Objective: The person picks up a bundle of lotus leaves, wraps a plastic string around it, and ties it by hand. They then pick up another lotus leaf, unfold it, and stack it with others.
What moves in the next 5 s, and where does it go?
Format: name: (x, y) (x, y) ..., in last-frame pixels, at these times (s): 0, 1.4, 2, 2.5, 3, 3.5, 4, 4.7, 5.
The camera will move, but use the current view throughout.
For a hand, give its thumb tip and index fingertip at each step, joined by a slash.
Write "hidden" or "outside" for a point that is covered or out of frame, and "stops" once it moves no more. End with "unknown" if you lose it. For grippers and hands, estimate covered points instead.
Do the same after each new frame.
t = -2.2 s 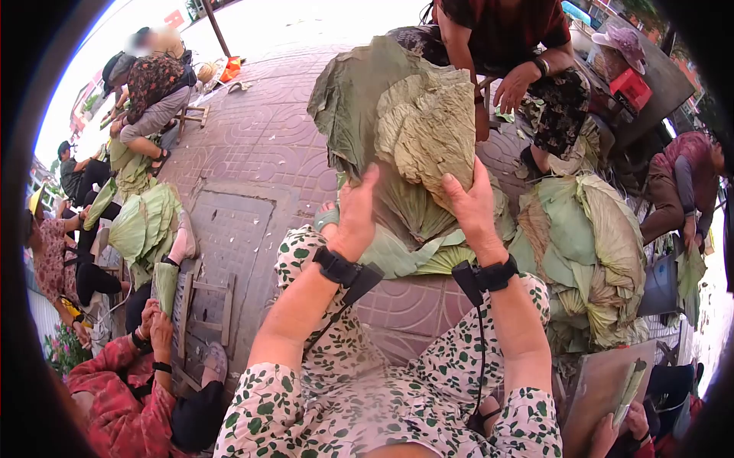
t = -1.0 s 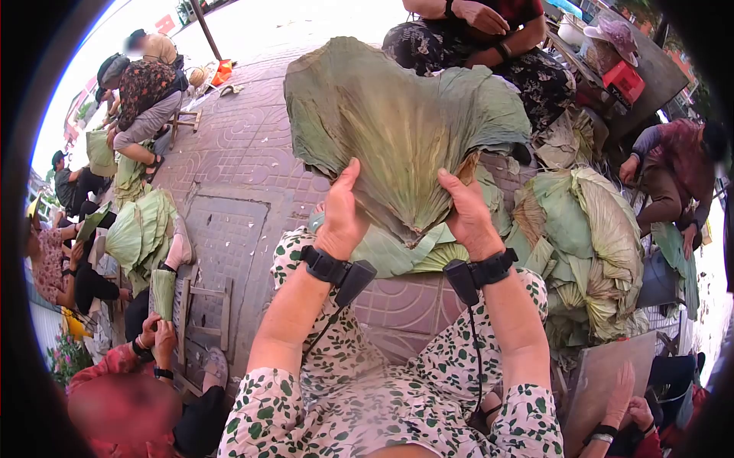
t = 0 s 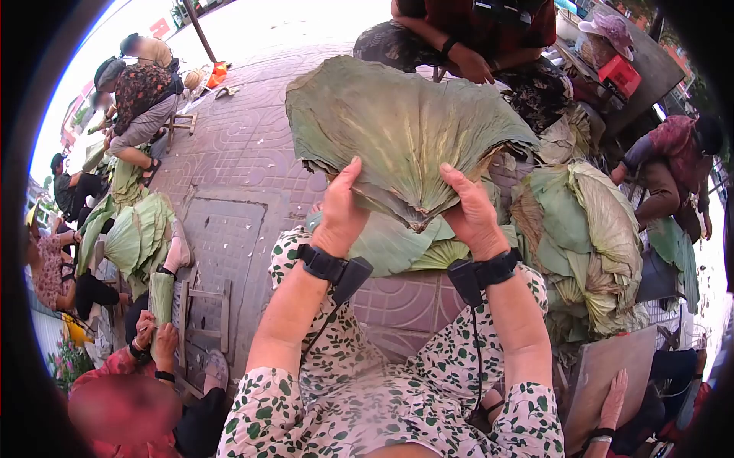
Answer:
large green and tan lotus leaf: (407, 135) (414, 121) (400, 118) (423, 121) (441, 127) (436, 138) (406, 147) (395, 152) (389, 149)
left hand: (354, 158)/(374, 152) (384, 170)/(398, 165) (379, 167)/(393, 162) (344, 153)/(358, 148) (316, 156)/(324, 154) (401, 192)/(398, 169) (429, 222)/(417, 176) (430, 219)/(418, 177) (420, 207)/(400, 160)
right hand: (450, 167)/(439, 155) (433, 190)/(434, 165) (443, 192)/(445, 159) (459, 183)/(461, 153) (472, 181)/(478, 152) (461, 183)/(465, 158) (438, 186)/(436, 168) (429, 198)/(426, 177) (428, 202)/(426, 179)

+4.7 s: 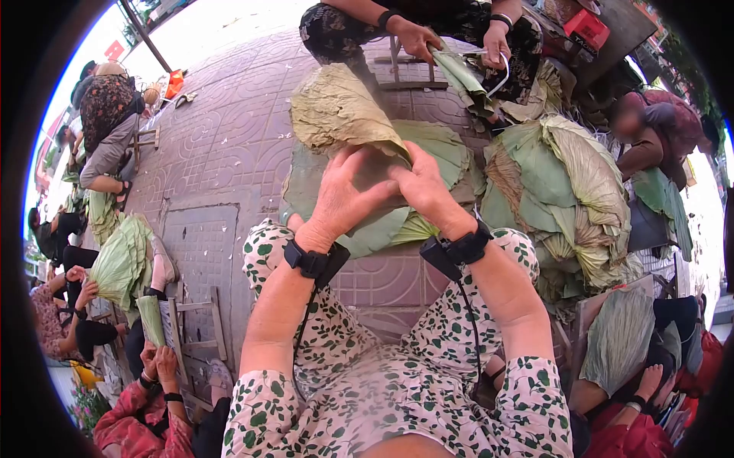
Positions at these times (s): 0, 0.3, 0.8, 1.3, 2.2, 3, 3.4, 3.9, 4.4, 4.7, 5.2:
large green and tan lotus leaf: (350, 126) (343, 123) (339, 112) (351, 122) (361, 127) (374, 102) (373, 112) (361, 116) (385, 112) (399, 171) (385, 176)
left hand: (396, 189)/(377, 148) (384, 178)/(356, 132) (377, 171)/(359, 138) (365, 154)/(343, 130) (386, 172)/(375, 145) (389, 180)/(374, 157) (386, 177)/(372, 162) (336, 134)/(346, 134) (355, 136)/(364, 139) (340, 138)/(347, 137) (306, 129)/(315, 121)
right hand: (393, 168)/(388, 146) (393, 172)/(388, 148) (375, 195)/(369, 179) (375, 206)/(370, 194) (386, 173)/(387, 173) (399, 164)/(402, 146) (413, 147)/(408, 124) (417, 150)/(414, 120) (434, 150)/(425, 125) (391, 205)/(386, 194) (368, 221)/(366, 216)

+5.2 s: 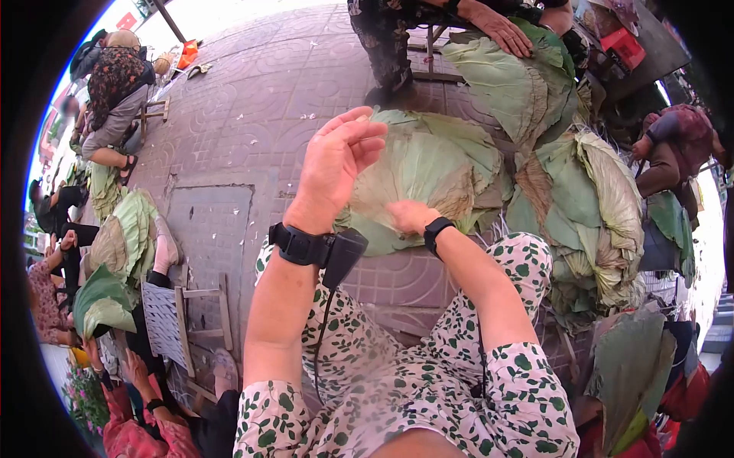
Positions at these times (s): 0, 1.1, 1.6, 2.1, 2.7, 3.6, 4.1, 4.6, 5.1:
large green and tan lotus leaf: (419, 174) (396, 171) stops
olive-brown folded lotus leaf: (610, 181) (610, 181) (610, 181) (610, 181) (610, 181) (586, 175) (465, 179) (429, 197) (426, 199)
left hand: (360, 122)/(368, 113) (487, 200)/(482, 190) (494, 193)/(485, 195) (437, 141)/(443, 153) (436, 165)/(440, 174) (438, 195)/(443, 192) (455, 234)/(446, 193) (420, 208)/(433, 192) (397, 179)/(406, 169)
right hand: (399, 221)/(396, 215) (426, 208)/(420, 203) (475, 226)/(467, 219) (565, 198)/(569, 184) (601, 225)/(612, 210) (605, 199)/(603, 194) (498, 191)/(488, 173) (451, 197)/(449, 147) (456, 208)/(449, 197)

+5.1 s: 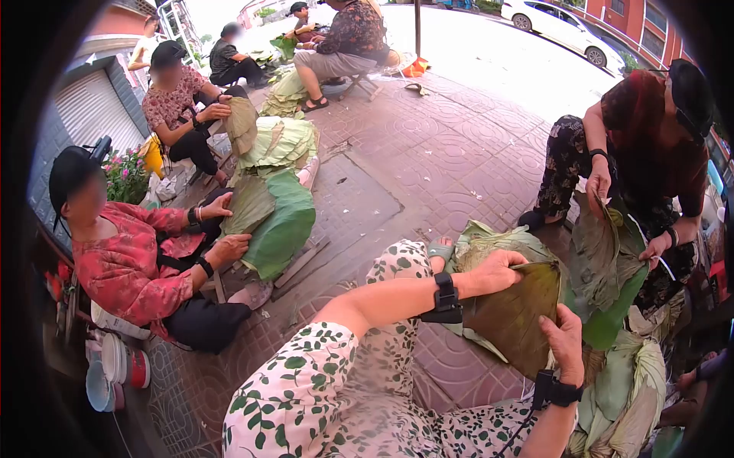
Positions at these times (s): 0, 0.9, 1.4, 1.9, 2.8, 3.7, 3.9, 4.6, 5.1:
olive-brown folded lotus leaf: (518, 311) (542, 303) (539, 305) (534, 303) (528, 309) (527, 309) (528, 307) (526, 309) (517, 307)
left hand: (522, 277)/(531, 275) (523, 279)/(523, 280) (525, 278)/(525, 278) (524, 282)/(524, 281) (526, 286)/(525, 285) (522, 287)/(522, 284) (524, 286)/(521, 285) (522, 290)/(522, 288) (521, 302)/(523, 301)
right hand: (542, 320)/(542, 311) (579, 301)/(580, 298) (576, 306)/(580, 302) (571, 308)/(575, 306) (562, 311)/(570, 309) (561, 310)/(568, 309) (561, 311)/(568, 309) (559, 312)/(566, 311) (549, 322)/(555, 318)

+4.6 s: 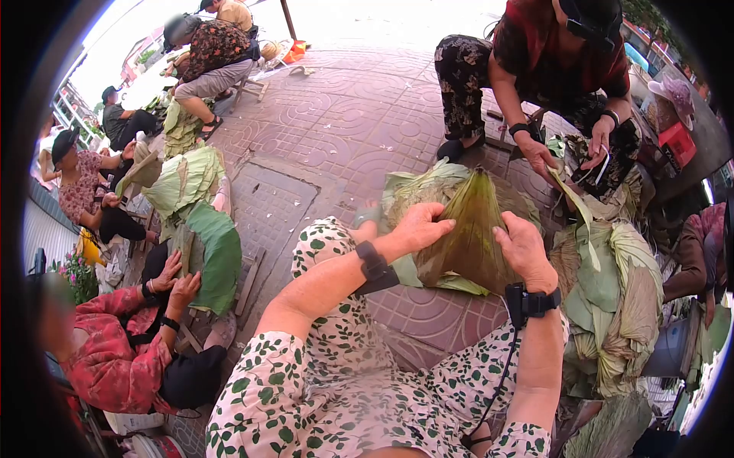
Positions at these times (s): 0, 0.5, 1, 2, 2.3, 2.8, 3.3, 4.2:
olive-brown folded lotus leaf: (468, 238) (456, 240) (454, 243) (451, 268) (495, 242) (476, 228) stops
left hand: (450, 223)/(451, 221) (454, 236)/(457, 233) (446, 239)/(448, 235) (432, 261)/(432, 256) (470, 232)/(473, 233) (444, 241)/(443, 243) (427, 214)/(427, 212) (366, 240)/(351, 227)
right hand: (499, 231)/(506, 226) (493, 244)/(498, 238) (497, 247)/(500, 243) (494, 263)/(496, 260) (546, 215)/(546, 203) (537, 247)/(535, 238) (518, 266)/(515, 255) (488, 259)/(485, 250)

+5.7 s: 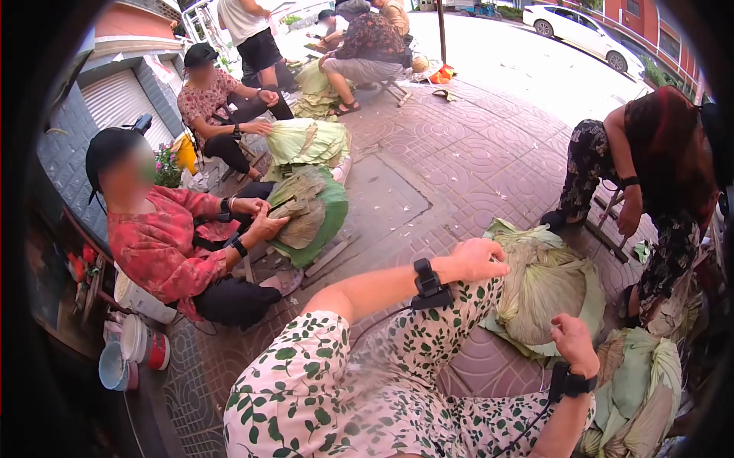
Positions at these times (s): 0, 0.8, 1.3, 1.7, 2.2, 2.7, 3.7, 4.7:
tan dried lotus leaf: (656, 414) (656, 414) (656, 414) (656, 414) (656, 414) (656, 414) (643, 429) (614, 289)
left hand: (506, 271)/(497, 260) (509, 270)/(504, 258) (589, 335)/(594, 329) (576, 347)/(582, 343) (559, 366)/(567, 362) (554, 374)/(563, 369) (552, 366)/(562, 362) (526, 341)/(530, 340)
right hand: (555, 331)/(557, 323) (549, 326)/(549, 319) (562, 329)/(562, 317) (576, 361)/(576, 353) (627, 423)/(636, 420) (619, 440)/(635, 441) (616, 438)/(615, 440) (587, 323)/(592, 318)

